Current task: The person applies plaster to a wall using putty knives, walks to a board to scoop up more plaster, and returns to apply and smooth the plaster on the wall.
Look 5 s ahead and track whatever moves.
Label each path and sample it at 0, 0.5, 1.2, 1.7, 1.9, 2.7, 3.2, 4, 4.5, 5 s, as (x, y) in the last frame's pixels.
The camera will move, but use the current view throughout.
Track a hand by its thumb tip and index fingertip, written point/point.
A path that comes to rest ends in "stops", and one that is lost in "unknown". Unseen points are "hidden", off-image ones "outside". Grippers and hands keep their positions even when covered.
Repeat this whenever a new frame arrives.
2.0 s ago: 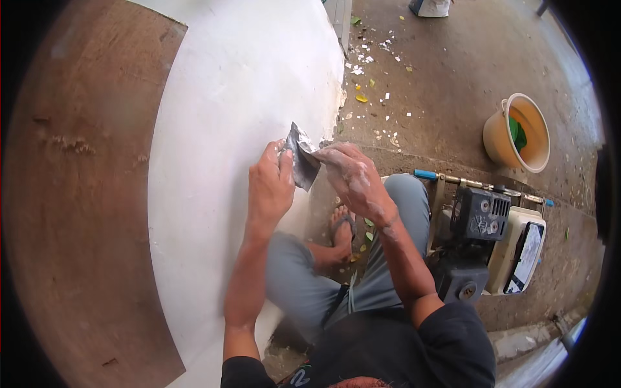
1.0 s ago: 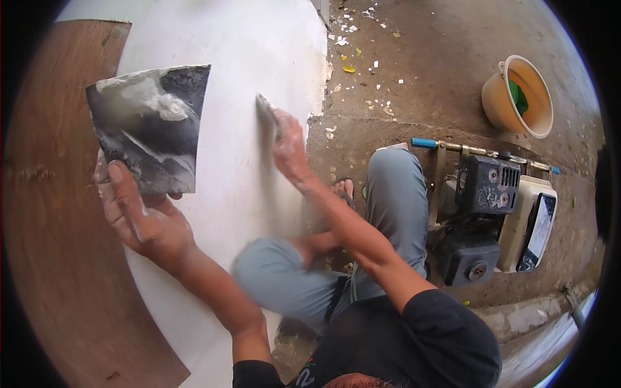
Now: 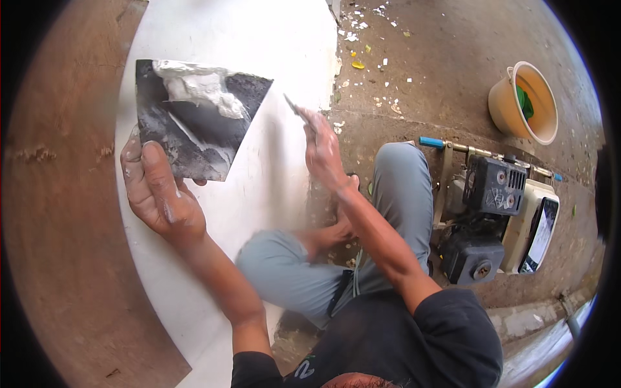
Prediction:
wide dark metal putty blade: (196, 116) (211, 116) (188, 129) (208, 116) (200, 130) (187, 133) (188, 133) (185, 127) (176, 130) (157, 154)
smaller grey metal putty blade: (294, 107) (312, 126) (279, 157) (308, 139) (286, 138) (280, 168) (278, 156) (306, 132) (288, 73) (296, 65)
left hand: (147, 150)/(161, 132) (159, 151)/(164, 127) (137, 171)/(147, 139) (153, 155)/(157, 133) (147, 167)/(154, 138) (137, 169)/(145, 155) (133, 173)/(137, 149) (136, 169)/(131, 150) (127, 174)/(123, 152) (112, 203)/(107, 179)
right hand: (305, 131)/(294, 113) (314, 125)/(320, 123) (301, 176)/(277, 155) (312, 143)/(310, 134) (282, 127)/(283, 128) (297, 180)/(288, 158) (287, 160)/(284, 149) (308, 141)/(304, 131) (282, 67)/(280, 75) (302, 70)/(295, 65)

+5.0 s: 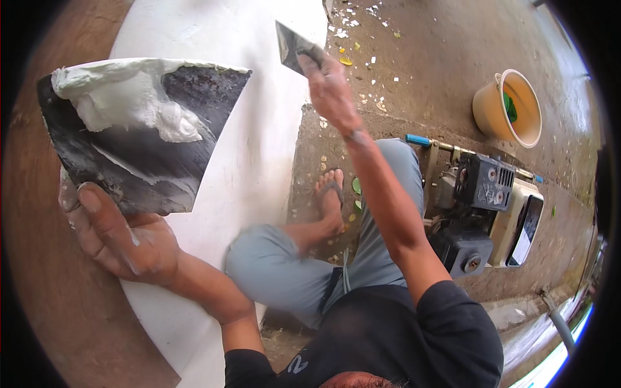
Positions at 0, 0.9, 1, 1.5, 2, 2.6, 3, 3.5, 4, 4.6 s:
wide dark metal putty blade: (141, 133) (125, 149) (127, 143) (128, 148) (124, 155) (142, 144) (150, 139) (136, 146) (142, 144) (146, 147)
smaller grey metal putty blade: (296, 49) (243, 105) (251, 79) (287, 66) (257, 80) (271, 104) (268, 71) (281, 39) (296, 39) (304, 38)
left hand: (85, 189)/(81, 161) (76, 199)/(72, 169) (86, 196)/(77, 172) (97, 197)/(78, 180) (86, 205)/(78, 177) (104, 195)/(88, 167) (108, 183)/(92, 156) (91, 193)/(80, 162) (90, 188)/(85, 157) (103, 190)/(87, 162)
right hand: (302, 55)/(293, 50) (268, 117)/(254, 99) (275, 101)/(259, 83) (290, 80)/(286, 70) (276, 102)/(254, 79) (292, 119)/(279, 99) (276, 94)/(270, 68) (285, 38)/(275, 38) (308, 53)/(299, 41) (313, 45)/(309, 36)

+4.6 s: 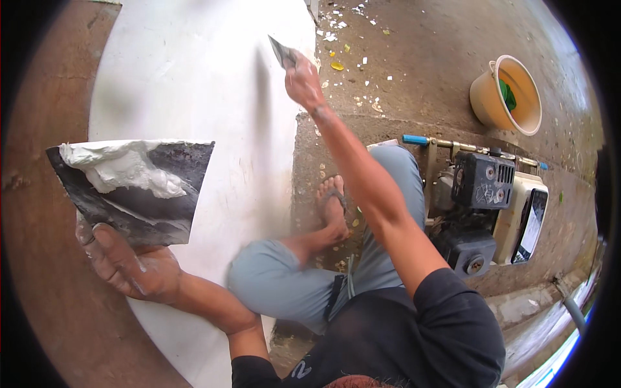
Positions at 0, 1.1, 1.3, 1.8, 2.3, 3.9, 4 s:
wide dark metal putty blade: (136, 189) (152, 175) (152, 188) (104, 202) (98, 207) (271, 123) (260, 115)
smaller grey metal putty blade: (281, 53) (296, 70) (279, 65) (199, 193) (204, 117) (312, 97) (322, 92)
left hand: (103, 234)/(86, 208) (106, 223)/(94, 197) (110, 235)/(93, 207) (74, 255)/(61, 223) (75, 265)/(61, 236) (206, 126)/(220, 109) (208, 120)/(220, 104)
right hand: (290, 59)/(286, 50) (299, 68)/(298, 75) (281, 61)/(283, 70) (233, 198)/(206, 172) (223, 138)/(212, 115) (323, 109)/(307, 100) (329, 116)/(316, 101)

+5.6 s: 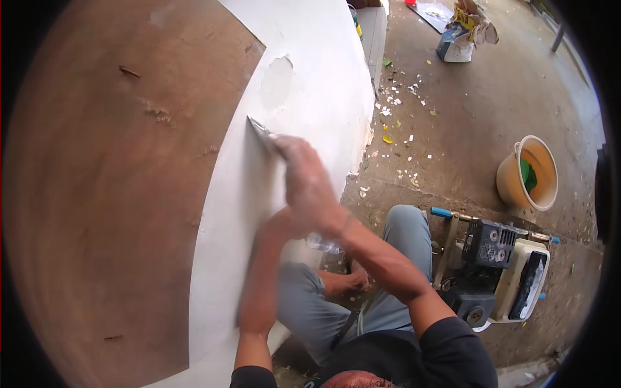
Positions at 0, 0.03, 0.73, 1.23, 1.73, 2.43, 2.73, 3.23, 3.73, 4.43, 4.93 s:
wide dark metal putty blade: (325, 242) (323, 240) (352, 220) (344, 228) (335, 255) (345, 241) (344, 244) (346, 245) (343, 243) (347, 243) (368, 230)
smaller grey metal putty blade: (264, 137) (268, 130) (262, 172) (263, 162) (267, 151) (297, 77) (298, 74) (289, 75) (320, 92) (286, 78) (268, 183)
left hand: (318, 218)/(319, 211) (322, 218)/(323, 211) (338, 218)/(339, 215) (327, 225)/(331, 218) (338, 227)/(340, 222) (340, 227)/(338, 226) (342, 231)/(339, 229) (345, 232)/(343, 230) (346, 225)/(345, 224) (347, 225)/(344, 224) (346, 228)/(350, 220)
right hand: (293, 152)/(282, 122) (307, 144)/(296, 115) (304, 179)/(281, 152) (298, 176)/(284, 150) (293, 176)/(281, 143) (315, 98)/(289, 93) (318, 98)/(293, 94) (301, 95)/(280, 93) (341, 111)/(324, 90) (303, 112)/(288, 74) (285, 208)/(263, 172)

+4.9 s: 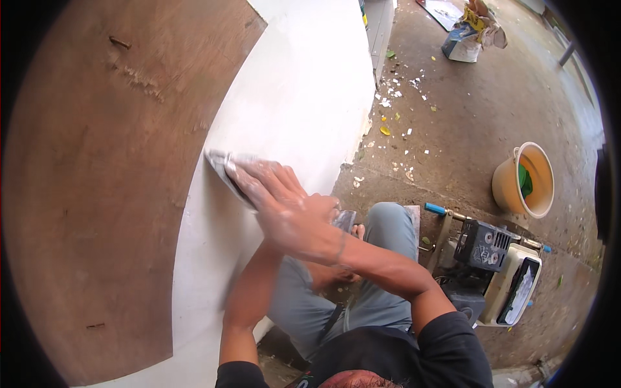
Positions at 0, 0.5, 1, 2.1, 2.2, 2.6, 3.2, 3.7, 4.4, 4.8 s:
wide dark metal putty blade: (343, 223) (321, 235) (325, 234) (312, 249) (324, 229) (326, 233) (325, 231) (326, 234) stops
smaller grey metal putty blade: (230, 175) (242, 99) (242, 91) (214, 126) (199, 168) (283, 64) (276, 65) (247, 81) (272, 39) (270, 48)
left hand: (318, 220)/(323, 211) (320, 216)/(318, 217) (324, 218)/(322, 217) (315, 220)/(314, 215) (322, 214)/(319, 212) (326, 219)/(324, 218) (325, 213)/(325, 214) stops
right hand: (249, 202)/(224, 162) (265, 120)/(237, 114) (253, 111)/(230, 105) (242, 161)/(223, 112) (233, 199)/(216, 149) (300, 114)/(284, 73) (289, 90)/(279, 54) (270, 114)/(255, 73) (298, 51)/(264, 41) (291, 62)/(260, 48)

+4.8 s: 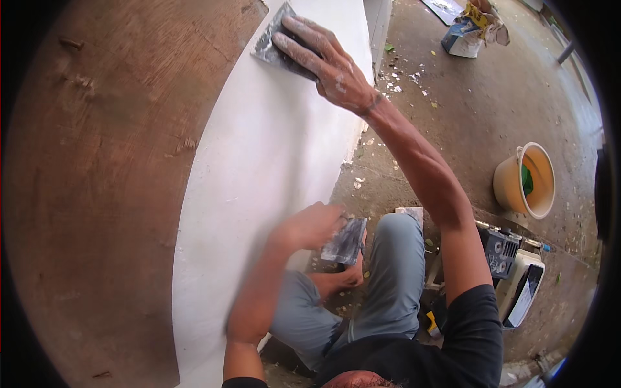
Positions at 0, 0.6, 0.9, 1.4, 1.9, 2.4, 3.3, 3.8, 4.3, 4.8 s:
wide dark metal putty blade: (344, 240) (340, 235) (334, 233) (351, 226) (328, 240) (344, 220) (327, 251) (332, 247) (311, 254) (324, 232)
smaller grey metal putty blade: (284, 44) (302, 40) (311, 67) (260, 171) (253, 66) (250, 165) (326, 61) (317, 132) (254, 147) (237, 173)
left hand: (345, 222)/(343, 218) (341, 218)/(337, 216) (335, 217)/(331, 217) (336, 216)/(334, 211) (320, 220)/(320, 213) (326, 216)/(326, 216) (324, 236)/(321, 235) (326, 235)/(328, 226) (318, 232)/(320, 219) (319, 229)/(321, 218)
right hand: (307, 60)/(275, 43) (316, 72)/(310, 38) (327, 91)/(319, 62) (267, 197)/(251, 154) (268, 105)/(259, 53) (286, 200)/(263, 158) (335, 85)/(330, 70) (331, 168)/(321, 142) (300, 155)/(291, 125) (278, 196)/(266, 162)

